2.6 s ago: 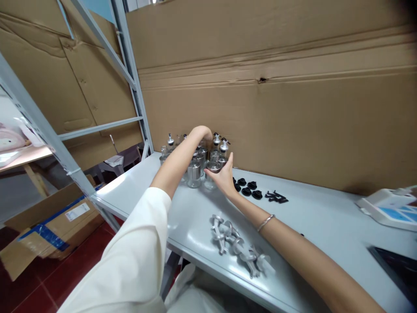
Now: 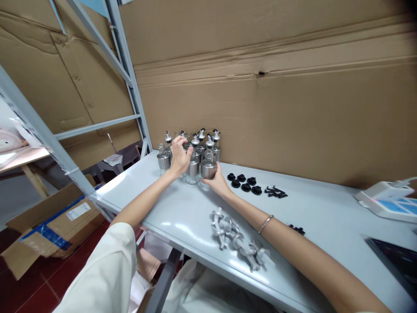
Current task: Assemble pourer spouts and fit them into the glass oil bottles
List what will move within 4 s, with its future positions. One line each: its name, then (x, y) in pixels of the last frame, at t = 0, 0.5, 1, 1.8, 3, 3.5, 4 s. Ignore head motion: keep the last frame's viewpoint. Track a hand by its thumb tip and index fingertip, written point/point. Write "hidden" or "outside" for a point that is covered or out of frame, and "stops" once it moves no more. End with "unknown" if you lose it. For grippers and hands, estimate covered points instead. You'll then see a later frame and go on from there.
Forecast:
open glass bottle with steel sleeve: hidden hidden hidden hidden (179, 128) (181, 137) (180, 149)
left hand: (191, 145)/(187, 140) (196, 130)/(194, 127) (199, 132)/(196, 132) unknown

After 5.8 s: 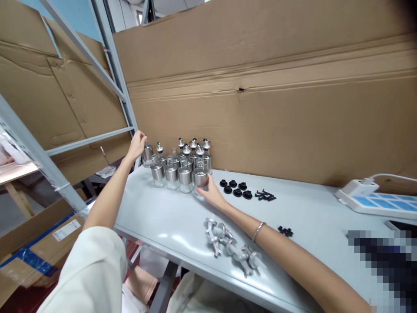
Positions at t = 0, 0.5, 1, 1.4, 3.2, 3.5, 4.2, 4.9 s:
open glass bottle with steel sleeve: (147, 153) (152, 162) (161, 163) hidden (163, 158) stops
left hand: (148, 135)/(145, 138) (154, 154)/(151, 155) (146, 156)/(147, 151) (167, 170)/(153, 158) (151, 150)/(163, 157) (156, 152)/(164, 159) (149, 156)/(148, 151) (185, 182)/(179, 162)

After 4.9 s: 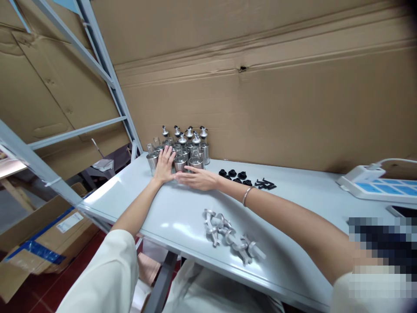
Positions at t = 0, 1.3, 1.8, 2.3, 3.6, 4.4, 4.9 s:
silver pourer spout body: (255, 250) (255, 250) (255, 250) (255, 250) (269, 231) (263, 233) (267, 237)

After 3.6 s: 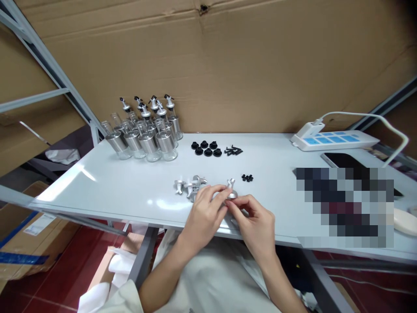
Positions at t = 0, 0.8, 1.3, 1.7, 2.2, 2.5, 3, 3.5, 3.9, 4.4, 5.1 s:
silver pourer spout body: (231, 190) (225, 193) (228, 195) (229, 195) (231, 195) (233, 199) (234, 199) (233, 200) (233, 200) (236, 201) (237, 201)
small black spout cap: hidden hidden (251, 177) (253, 185) (237, 187) (241, 188) (240, 189) (239, 189) (239, 188) (238, 189) (237, 190)
left hand: (225, 203)/(233, 190) (224, 203)/(226, 196) (226, 204)/(230, 199) (227, 205)/(232, 200) (225, 206)/(231, 200) (227, 208)/(234, 204) (226, 210)/(235, 205) (227, 211)/(236, 206) (228, 211)/(236, 205) (230, 213)/(237, 206) (239, 221)/(239, 206)
right hand: (228, 200)/(230, 207) (230, 204)/(230, 207) (254, 186)/(251, 177) (256, 186)/(251, 185) (240, 189)/(240, 192) (245, 190)/(245, 192) (242, 194)/(245, 190) (248, 195)/(248, 193) (245, 193)/(249, 188) (244, 189)/(236, 191) (242, 189)/(234, 192)

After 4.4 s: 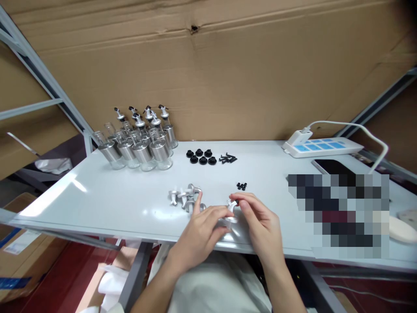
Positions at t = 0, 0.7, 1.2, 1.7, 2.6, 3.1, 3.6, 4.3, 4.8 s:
silver pourer spout body: (231, 212) (233, 213) (231, 211) (226, 207) (223, 204) (215, 204) (209, 198) (216, 199) (217, 200)
small black spout cap: (233, 200) (232, 201) (230, 201) (231, 195) (228, 193) (213, 188) (205, 185) (210, 187) (212, 187)
black ribbed stopper: (212, 161) (212, 161) (212, 161) (212, 161) (214, 156) (226, 203) (229, 210) stops
left hand: (226, 226)/(232, 218) (236, 234)/(235, 218) (236, 234)/(238, 219) (227, 224)/(232, 210) (225, 223)/(228, 208) (222, 218)/(216, 203) (211, 209)/(214, 196) (221, 218)/(219, 202) (224, 222)/(220, 203)
right hand: (240, 200)/(232, 201) (237, 200)/(230, 203) (234, 201)/(228, 202) (237, 194)/(237, 181) (217, 157)/(212, 157) (229, 202)/(226, 201) (231, 216)/(231, 208) (227, 220)/(230, 215) (228, 222)/(233, 217)

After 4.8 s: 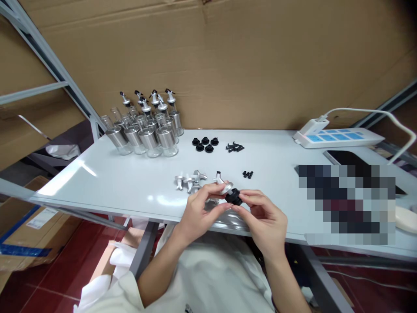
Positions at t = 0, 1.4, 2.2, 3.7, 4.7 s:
silver pourer spout body: (223, 184) (227, 187) (224, 186) (230, 194) (232, 192)
small black spout cap: (218, 172) (221, 174) (221, 176) (232, 187) (235, 182)
left hand: (229, 206)/(226, 188) (225, 204)/(229, 191) (224, 198)/(224, 187) (224, 213)/(231, 196) (231, 214)/(232, 195)
right hand: (233, 205)/(238, 201) (233, 205)/(235, 201) (241, 200)/(238, 187) (234, 212)/(234, 198) (236, 209)/(235, 195)

